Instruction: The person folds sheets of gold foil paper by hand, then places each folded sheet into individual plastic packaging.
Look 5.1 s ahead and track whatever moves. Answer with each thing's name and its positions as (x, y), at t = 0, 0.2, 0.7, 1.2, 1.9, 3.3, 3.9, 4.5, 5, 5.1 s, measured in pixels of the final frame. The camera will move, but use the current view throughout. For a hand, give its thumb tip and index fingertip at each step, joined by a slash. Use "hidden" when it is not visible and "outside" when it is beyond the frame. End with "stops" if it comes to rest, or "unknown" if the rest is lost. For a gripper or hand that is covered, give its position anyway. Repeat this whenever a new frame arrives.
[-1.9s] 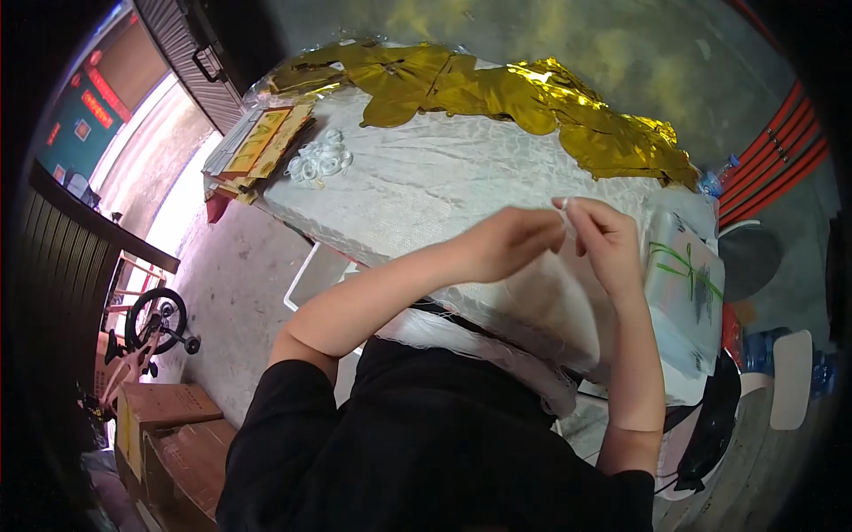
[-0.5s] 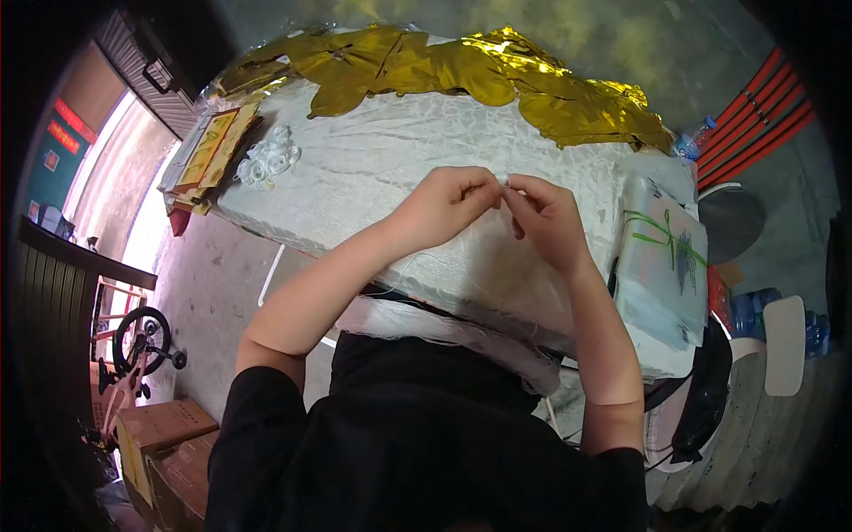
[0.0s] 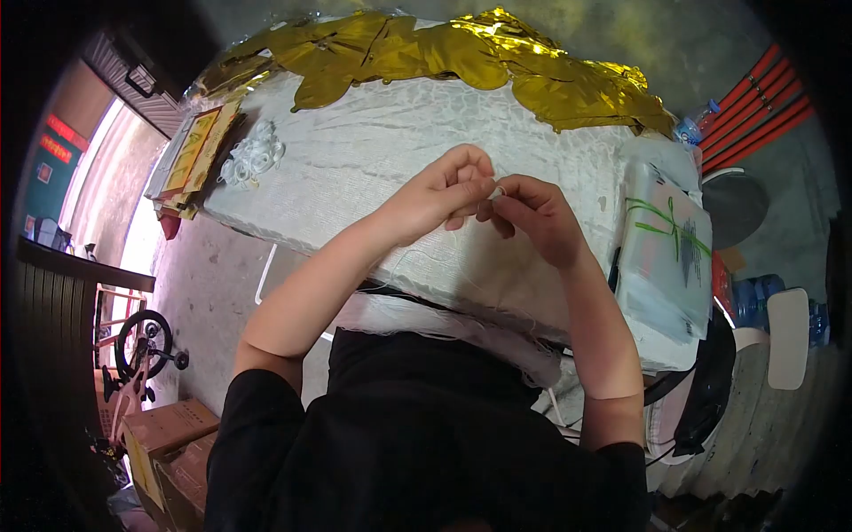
white ribbon: (497, 189) (499, 184) (476, 195) hidden hidden hidden hidden hidden hidden hidden
white ribbon: hidden hidden hidden hidden hidden (245, 163) (444, 212) (476, 212) (477, 195) (481, 195)
left hand: (493, 184)/(494, 189) (485, 181)/(501, 177) (468, 205)/(468, 206) (277, 128)/(275, 120) (348, 171)/(356, 158) (161, 127)/(166, 123) (438, 208)/(441, 207) (466, 212)/(462, 218) (476, 194)/(471, 208) (473, 184)/(471, 201)
right hand: (497, 199)/(486, 203) (507, 187)/(493, 194) (493, 185)/(478, 203) (477, 201)/(474, 196) (468, 191)/(477, 192) (663, 323)/(663, 328) (491, 243)/(485, 228) (483, 195)/(468, 200) (482, 199)/(469, 199) (489, 197)/(473, 200)

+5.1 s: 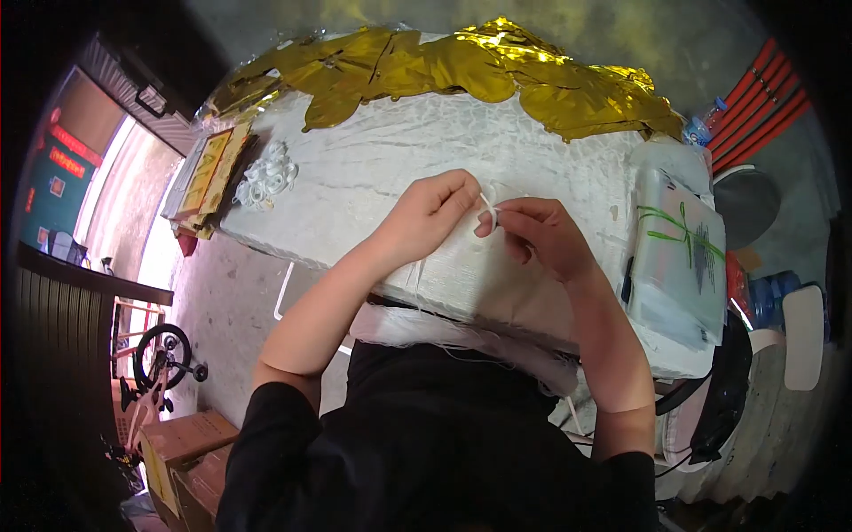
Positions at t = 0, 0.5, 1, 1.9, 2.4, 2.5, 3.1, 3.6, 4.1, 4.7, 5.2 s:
white ribbon: (491, 213) (519, 183) (504, 190) (506, 197) (518, 183) (518, 183) (523, 185) (520, 189) (497, 186) (287, 158) (296, 159)
left hand: (482, 202)/(481, 219) (509, 197)/(505, 212) (501, 175)/(507, 189) (502, 189)/(500, 199) (506, 179)/(511, 187) (505, 180)/(514, 181) (507, 183)/(516, 197) (507, 194)/(511, 192) (479, 179)/(479, 183) (276, 165)/(275, 155) (406, 316)/(409, 309)
right hand: (499, 215)/(484, 218) (527, 183)/(506, 188) (523, 189)/(506, 197) (508, 203)/(503, 206) (531, 180)/(519, 188) (532, 180)/(518, 187) (540, 176)/(523, 189) (534, 179)/(520, 192) (536, 178)/(522, 179) (515, 198)/(501, 199) (510, 203)/(496, 206)

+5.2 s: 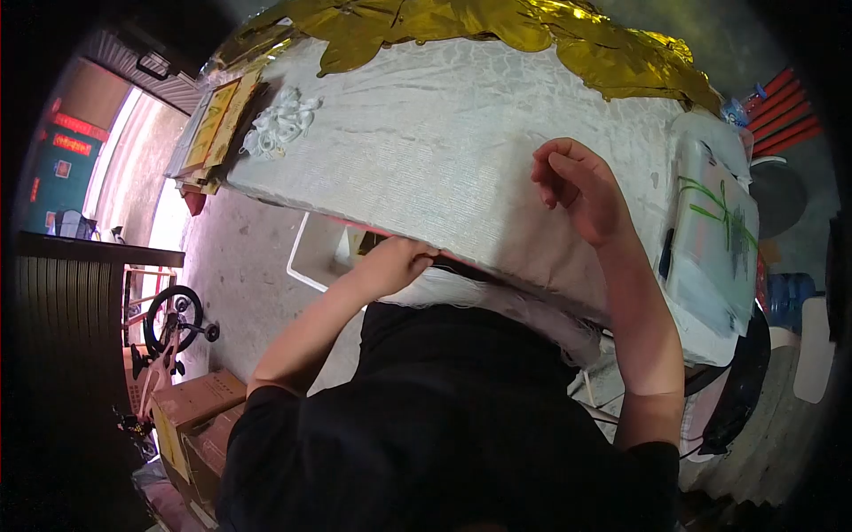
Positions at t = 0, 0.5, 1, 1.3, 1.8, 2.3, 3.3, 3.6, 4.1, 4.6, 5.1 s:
white ribbon: hidden hidden (492, 110) (657, 14) (331, 37) (244, 128) (548, 161) (549, 140) (544, 157) (552, 143) (551, 137)
left hand: (429, 273)/(432, 266) (450, 264)/(458, 242) (501, 138)/(514, 128) (476, 33)/(463, 75) (215, 50)/(218, 61) (196, 77)/(198, 85) (536, 175)/(529, 178) (539, 158)/(531, 171) (543, 142)/(540, 160) (541, 144)/(538, 164) (532, 146)/(531, 166)
right hand: (555, 154)/(538, 157) (549, 166)/(537, 165) (528, 87)/(510, 107) unknown

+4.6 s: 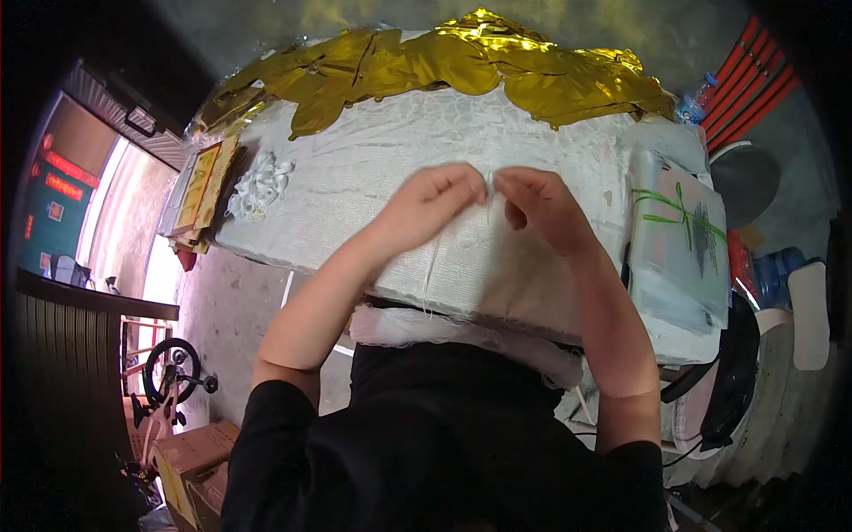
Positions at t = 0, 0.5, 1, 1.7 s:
left hand: (478, 189)/(480, 207) (473, 192)/(476, 210) (469, 178)/(471, 193) (461, 200)/(480, 210)
right hand: (510, 170)/(489, 185) (502, 177)/(476, 186) (488, 196)/(475, 197) (482, 196)/(476, 192)

